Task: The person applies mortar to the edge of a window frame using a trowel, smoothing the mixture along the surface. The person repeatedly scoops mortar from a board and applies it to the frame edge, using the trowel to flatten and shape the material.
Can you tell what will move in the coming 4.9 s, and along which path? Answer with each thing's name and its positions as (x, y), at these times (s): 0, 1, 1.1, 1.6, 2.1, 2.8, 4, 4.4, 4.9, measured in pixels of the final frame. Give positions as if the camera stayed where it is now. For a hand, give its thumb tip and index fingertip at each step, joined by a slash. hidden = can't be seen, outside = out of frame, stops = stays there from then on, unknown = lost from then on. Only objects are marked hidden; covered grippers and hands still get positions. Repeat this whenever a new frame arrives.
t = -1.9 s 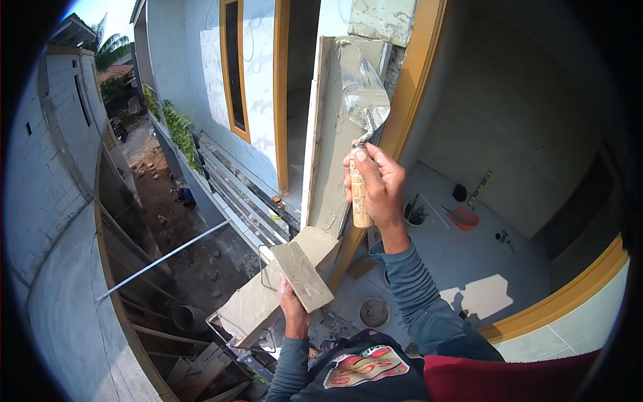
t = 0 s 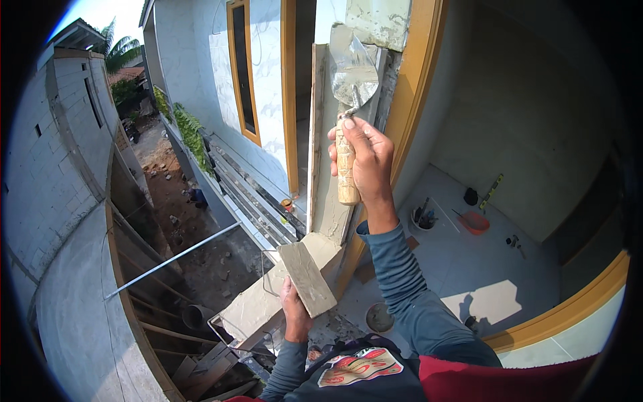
metal trowel with wooden handle: (354, 98) (356, 170) (353, 192) (382, 119) (356, 231) (378, 200) (358, 249) (356, 243) (360, 226)
rectangular wooden plastering float: (306, 278) (310, 283) (306, 283) (318, 275) (312, 286) (309, 289) stops
left hand: (297, 279)/(300, 266) (300, 282)/(303, 270) (297, 283)/(300, 271) (307, 272)/(314, 263) (301, 282)/(308, 274) (296, 288)/(299, 276) (298, 289)/(301, 277) (293, 293)/(292, 279) (295, 291)/(299, 279)
right hand: (352, 126)/(337, 134) (353, 198)/(345, 192) (350, 217)/(342, 211) (390, 151)/(379, 147) (361, 253)/(359, 252) (368, 239)/(369, 235) (359, 271)/(364, 273) (356, 268)/(361, 270) (362, 249)/(363, 250)

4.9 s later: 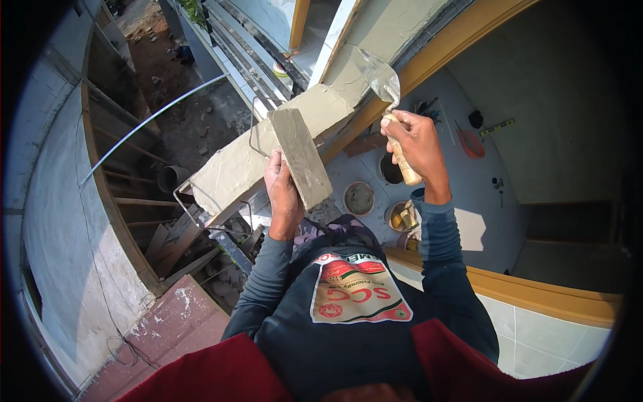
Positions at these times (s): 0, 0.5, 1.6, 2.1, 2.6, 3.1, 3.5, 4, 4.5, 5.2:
metal trowel with wooden handle: (389, 94) (362, 118) (358, 126) (387, 97) (446, 68) (442, 104) (454, 109) (465, 113) (478, 122) (474, 126)
rectangular wooden plastering float: (300, 158) (299, 158) (278, 160) (288, 157) (346, 115) (351, 98) (351, 98) (355, 93) (383, 58) (400, 5)
left hand: (288, 154)/(293, 140) (285, 153)/(293, 141) (269, 165)/(270, 145) (279, 155)/(281, 139) (337, 110)/(334, 101) (346, 97)/(336, 87) (345, 95)/(334, 88) (351, 89)/(337, 82) (377, 52)/(360, 44) outside
right hand: (385, 122)/(382, 123) (360, 144)/(356, 145) (361, 153)/(352, 154) (382, 129)/(382, 125) (439, 111)/(436, 93) (435, 151)/(432, 129) (448, 158)/(446, 133) (456, 162)/(454, 138) (466, 169)/(464, 144) (455, 171)/(457, 147)

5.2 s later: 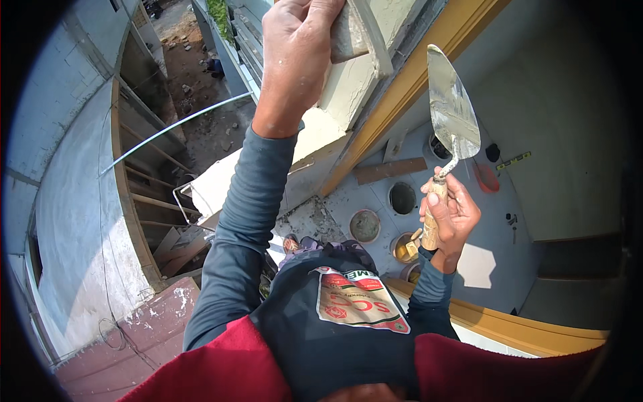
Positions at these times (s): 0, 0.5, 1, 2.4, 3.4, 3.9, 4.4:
metal trowel with wooden handle: (457, 147) (409, 138) (428, 134) (450, 119) (422, 129) (422, 58) (409, 77)
rectangular wooden plastering float: (357, 25) (294, 96) outside outside (331, 75) (318, 101) (303, 129)
left hand: (336, 0)/outside (277, 98)/(290, 77) outside (373, 3)/outside (312, 74)/(326, 55) (294, 98)/(322, 80) (284, 127)/(299, 108)
right hand: (434, 194)/(440, 169) (388, 182)/(396, 159) (401, 176)/(408, 153) (423, 161)/(426, 135) (420, 177)/(427, 151) (410, 111)/(413, 93) (420, 105)/(410, 101)

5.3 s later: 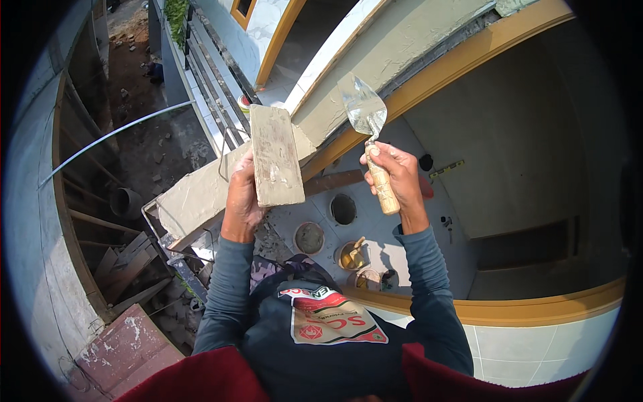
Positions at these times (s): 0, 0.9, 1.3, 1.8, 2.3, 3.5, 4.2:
metal trowel with wooden handle: (371, 123) (334, 162) (385, 122) (329, 156) (486, 54) (404, 33) (357, 119)
rectangular wooden plastering float: (276, 156) (271, 157) (272, 158) (268, 163) (282, 160) (266, 164) (261, 165)
left hand: (264, 161)/(272, 137) (260, 163)/(267, 138) (261, 163)/(267, 139) (259, 164)/(267, 143) (274, 165)/(281, 142) (258, 167)/(265, 146) (251, 169)/(258, 147)
right hand: (375, 150)/(367, 145) (328, 193)/(332, 181) (364, 165)/(367, 150) (323, 183)/(328, 174) (476, 95)/(462, 85) (384, 60)/(373, 50) (335, 151)/(334, 135)

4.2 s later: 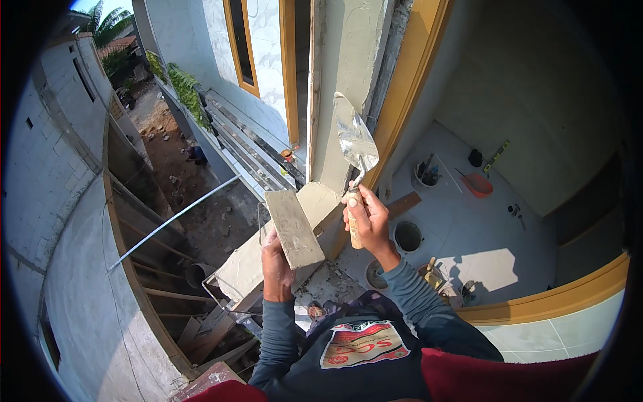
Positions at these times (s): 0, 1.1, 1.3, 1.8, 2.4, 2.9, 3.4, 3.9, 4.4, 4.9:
metal trowel with wooden handle: (362, 161) (342, 205) (360, 194) (369, 192) (388, 201) (399, 206) (403, 206) (400, 201) (370, 208) (345, 166)
rectangular wooden plastering float: (294, 228) (290, 229) (288, 213) (269, 48) (281, 38) (295, 105) (299, 150) (302, 196) (311, 206) (294, 227)
left hand: (286, 235)/(289, 213) (281, 234)/(283, 212) (284, 216)/(283, 192) (260, 43)/(263, 29) (283, 19)/(286, 3) (288, 102)/(294, 77) (291, 156)/(296, 134) (298, 195)/(296, 177) (300, 211)/(307, 193) (283, 235)/(289, 217)
right hand: (351, 199)/(348, 183) (336, 230)/(332, 224) (355, 228)/(349, 216) (366, 233)/(359, 218) (388, 238)/(379, 224) (397, 240)/(388, 227) (400, 242)/(392, 227) (401, 239)/(390, 223) (385, 232)/(386, 221) (338, 197)/(338, 184)

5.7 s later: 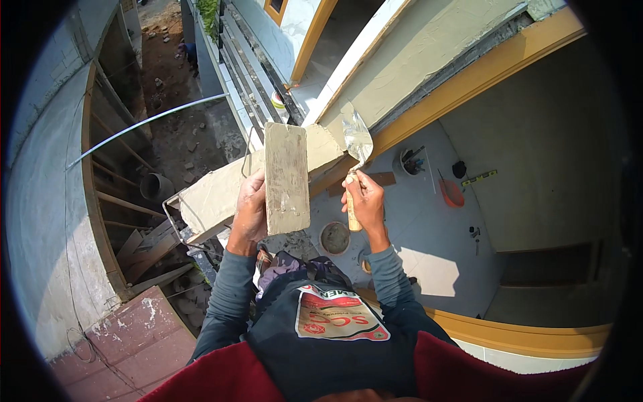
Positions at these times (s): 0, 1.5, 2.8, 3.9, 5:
metal trowel with wooden handle: (361, 154) (365, 151) (355, 161) (486, 54) (445, 176)
rectangular wooden plastering float: (287, 179) (320, 180) (306, 181) (328, 178) (350, 138)
left hand: (275, 180)/(287, 165) (313, 179)/(312, 161) (301, 177)/(298, 160) (321, 175)/(319, 159) (346, 136)/(336, 124)
right hand: (350, 177)/(346, 175) (360, 176)/(355, 174) (350, 186)/(349, 187) (499, 85)/(479, 85) (439, 216)/(434, 201)

